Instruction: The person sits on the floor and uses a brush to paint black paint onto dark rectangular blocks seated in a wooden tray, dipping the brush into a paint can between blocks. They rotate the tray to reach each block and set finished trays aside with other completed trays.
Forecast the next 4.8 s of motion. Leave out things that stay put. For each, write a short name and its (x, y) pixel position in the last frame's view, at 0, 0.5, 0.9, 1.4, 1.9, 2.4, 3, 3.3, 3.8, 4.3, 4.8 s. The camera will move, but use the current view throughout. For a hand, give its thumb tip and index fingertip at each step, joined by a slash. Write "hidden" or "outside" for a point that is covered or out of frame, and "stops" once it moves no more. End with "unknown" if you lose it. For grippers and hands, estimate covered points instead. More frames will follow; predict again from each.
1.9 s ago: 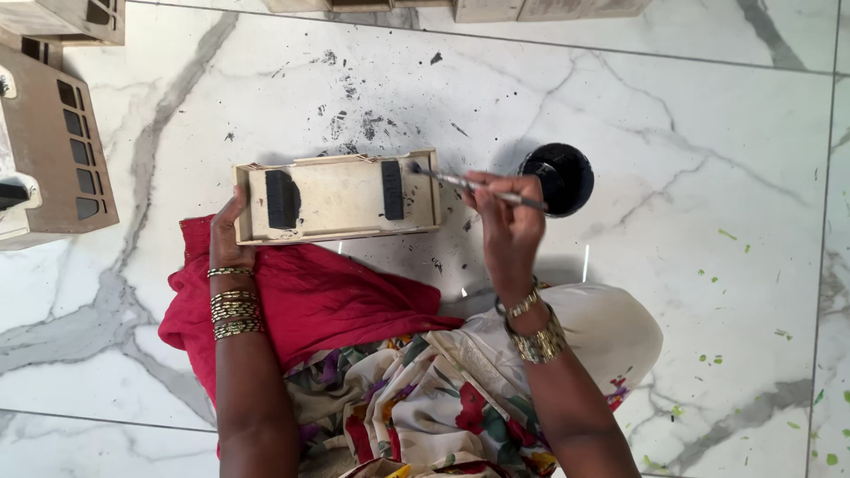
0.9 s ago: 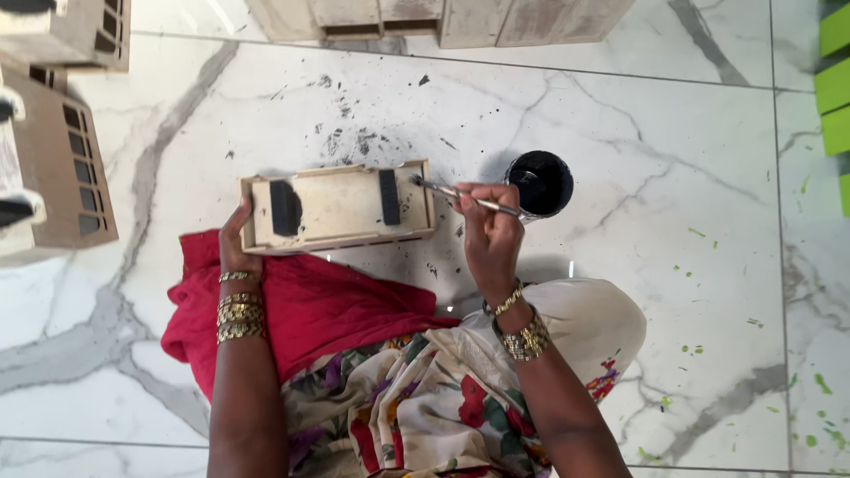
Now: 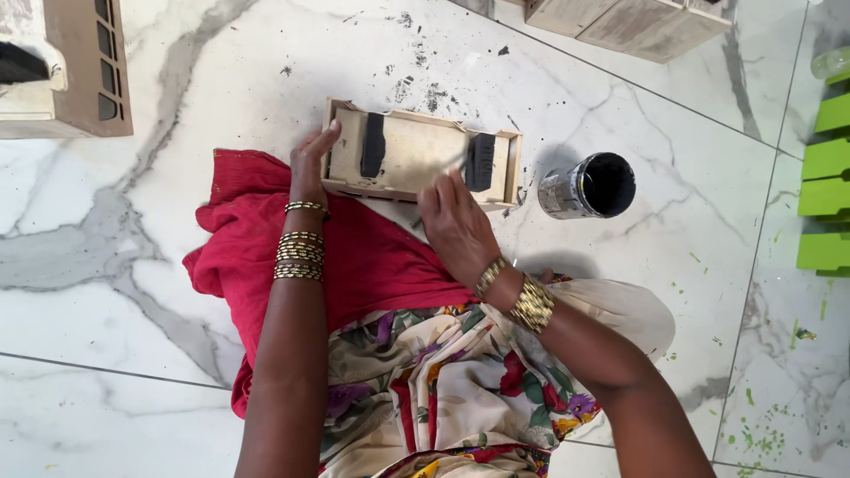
thin paintbrush: (442, 186) (457, 202) (541, 172) (521, 184) (513, 187) (562, 198) (572, 185) (554, 151) (554, 158) (549, 183) (547, 185)
wooden tray with two black blocks: (422, 155) (423, 156) (423, 154) (421, 154) (423, 153) (422, 154) (419, 155) (420, 154) (415, 157) (396, 161) (380, 161)
left hand: (333, 123)/(340, 133) (336, 124)/(343, 121) (337, 122)/(341, 121) (335, 122)/(344, 129) (336, 124)/(344, 126) (334, 124)/(341, 126) (332, 125)/(340, 129) (333, 124)/(338, 126) (322, 123)/(331, 127) (300, 130)/(307, 128) (286, 131)/(295, 127)
right hand: (437, 205)/(432, 202) (450, 227)/(446, 213) (526, 171)/(532, 172) (521, 183)/(523, 187) (518, 175)/(517, 180) (557, 192)/(564, 190) (570, 189)/(582, 187) (550, 152)/(560, 150) (554, 164)/(564, 162) (547, 182)/(559, 180) (550, 183)/(558, 182)

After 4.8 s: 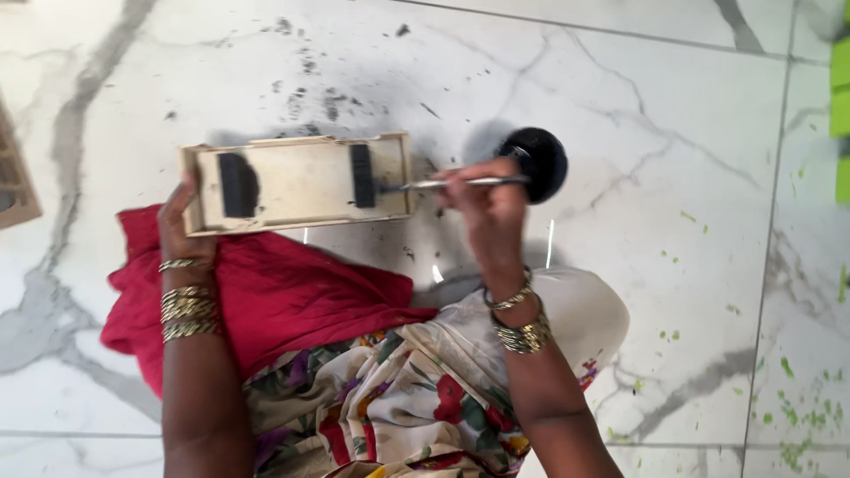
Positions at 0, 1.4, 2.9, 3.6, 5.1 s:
thin paintbrush: (454, 183) (463, 155) (467, 152) (504, 147) (407, 177)
wooden tray with two black blocks: (297, 183) (16, 113) (1, 122) stops
wooden tray with two black blocks: hidden outside (196, 37) (315, 141) (358, 174)
left hand: (192, 176)/(209, 166) (34, 190)/(74, 210) (271, 120)/(236, 121) (272, 168)/(231, 125) (277, 173)/(258, 135)
right hand: (456, 180)/(466, 177) (491, 156)/(498, 149) (495, 153)/(496, 148) (527, 149)/(540, 141) (406, 189)/(413, 186)

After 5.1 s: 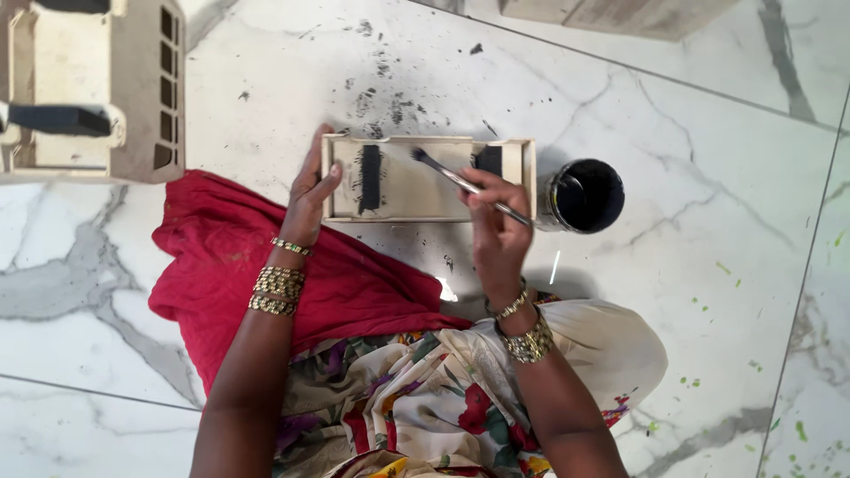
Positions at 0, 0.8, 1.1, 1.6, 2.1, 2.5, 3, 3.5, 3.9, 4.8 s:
thin paintbrush: (471, 189) (433, 222) (440, 195) (431, 188) (429, 172) (418, 171) (358, 237) (339, 243) (344, 190) (425, 230)
left hand: (338, 165)/(323, 127) (326, 169)/(312, 133) (325, 168)/(310, 132) (322, 169)/(307, 132) (336, 164)/(322, 127) (353, 156)/(345, 123) (321, 139)/(359, 117) (315, 139)/(364, 121) (319, 137)/(370, 122) (333, 136)/(364, 120)
right hand: (469, 200)/(476, 198) (434, 223)/(440, 224) (442, 205)/(448, 205) (428, 191)/(436, 190) (430, 181)/(434, 181) (421, 182)/(418, 186) (372, 252)/(357, 251) (352, 250)/(336, 248) (350, 234)/(336, 227) (431, 229)/(428, 237)

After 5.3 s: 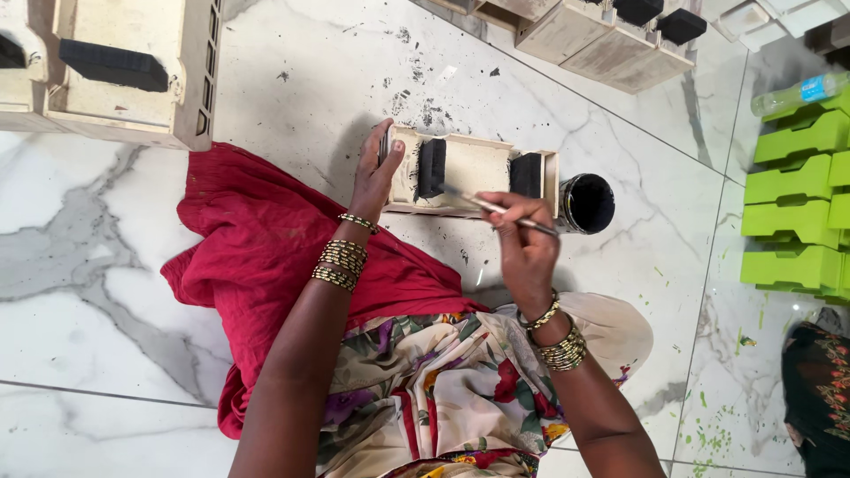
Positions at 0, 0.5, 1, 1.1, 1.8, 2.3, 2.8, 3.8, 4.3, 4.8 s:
thin paintbrush: (501, 210) (513, 188) (496, 181) (498, 153) (496, 143) (500, 166) (497, 183) (540, 239) (536, 236) (508, 190)
wooden tray with two black blocks: (471, 174) (471, 174) (470, 178) (468, 176) (468, 175) (467, 175) (469, 175) (470, 171) (320, 75) (263, 44)
left hand: (400, 143)/(390, 120) (394, 142)/(389, 122) (391, 143)/(388, 124) (390, 143)/(388, 124) (392, 138)/(387, 117) (389, 139)/(387, 119) (390, 141)/(388, 121) (407, 146)/(387, 112) (268, 115)/(219, 112) (388, 137)/(338, 101)
right hand: (504, 208)/(512, 211) (512, 191)/(524, 192) (497, 181)/(507, 182) (496, 157)/(506, 158) (491, 145)/(502, 147) (496, 166)/(498, 172) (495, 189)/(498, 193) (546, 243)/(561, 245) (547, 240)/(560, 243) (521, 197)/(533, 195)

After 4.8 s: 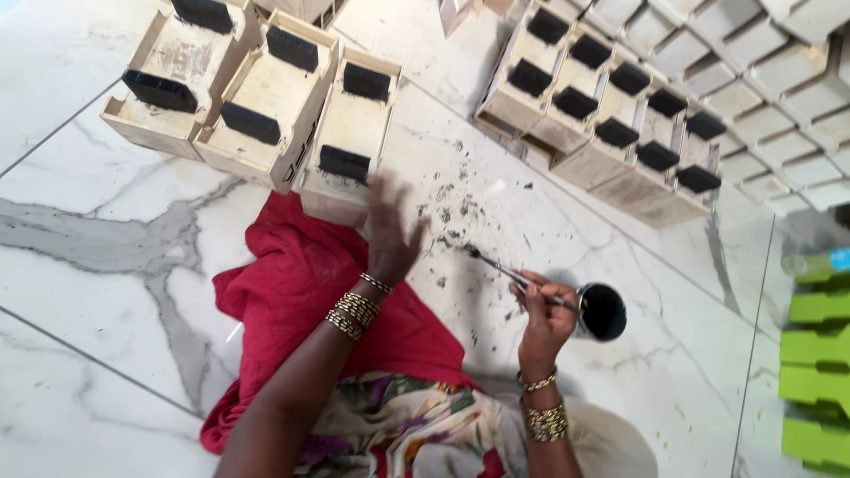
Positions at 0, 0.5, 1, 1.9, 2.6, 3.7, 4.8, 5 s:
thin paintbrush: (523, 280) (532, 292) (533, 287) (532, 290) (555, 290) (514, 251) (430, 292) (422, 315)
wooden tray with two black blocks: (352, 129) (328, 108) (319, 130) stops
wooden tray with two black blocks: (538, 53) (538, 53) (538, 53) (538, 53) (510, 128) (492, 250) stops
left hand: (427, 214)/(395, 178) (396, 170)/(390, 124) (394, 201)/(386, 158) (503, 173)/(505, 127) (479, 196)/(461, 179) (432, 221)/(430, 207) (410, 204)/(437, 229) (414, 203)/(441, 234)
right hand: (535, 288)/(546, 289) (538, 295)/(548, 297) (539, 291)/(549, 294) (543, 297)/(549, 298) (571, 302)/(579, 306) (514, 257)/(519, 258) (432, 305)/(428, 295) (428, 313)/(424, 306)

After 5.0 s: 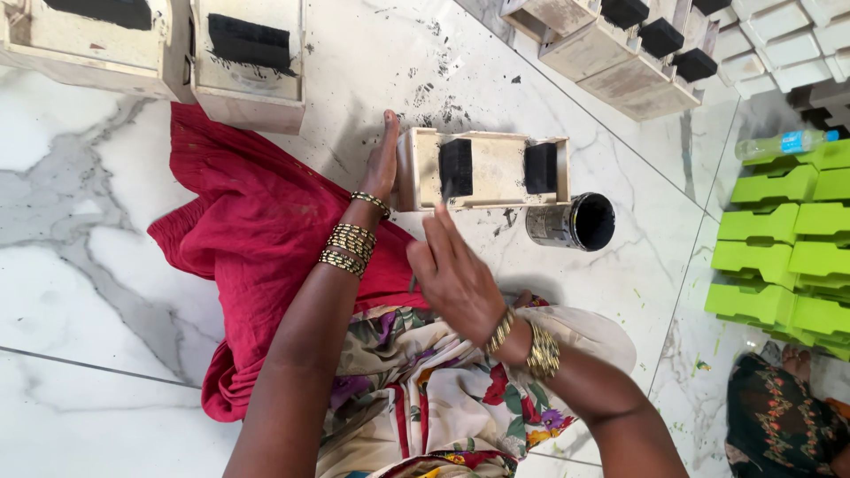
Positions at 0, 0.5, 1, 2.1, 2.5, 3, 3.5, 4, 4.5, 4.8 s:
thin paintbrush: (422, 255) (420, 234) (440, 168) (509, 226) (524, 196) (502, 185) (492, 191) (488, 183) (476, 194) (499, 201)
wooden tray with two black blocks: (487, 169) (488, 170) (489, 170) (481, 171) (474, 170) (450, 172) (453, 173) (454, 174) (450, 173) (445, 172)
left hand: (386, 110)/(416, 143) (386, 108)/(416, 147) (383, 109)/(414, 143) (407, 132)/(397, 131) (393, 134)/(389, 133) (353, 124)/(359, 129) (353, 125)/(364, 138) (356, 125)/(366, 136) (352, 123)/(361, 136) (346, 124)/(357, 137)
right hand: (428, 251)/(425, 246) (430, 248)/(419, 237) (437, 213)/(427, 206) (514, 225)/(517, 233) (527, 205)/(539, 208) (506, 194)/(516, 197) (494, 194)/(501, 198) (491, 184)/(500, 187) (476, 193)/(483, 196) (499, 205)/(505, 207)

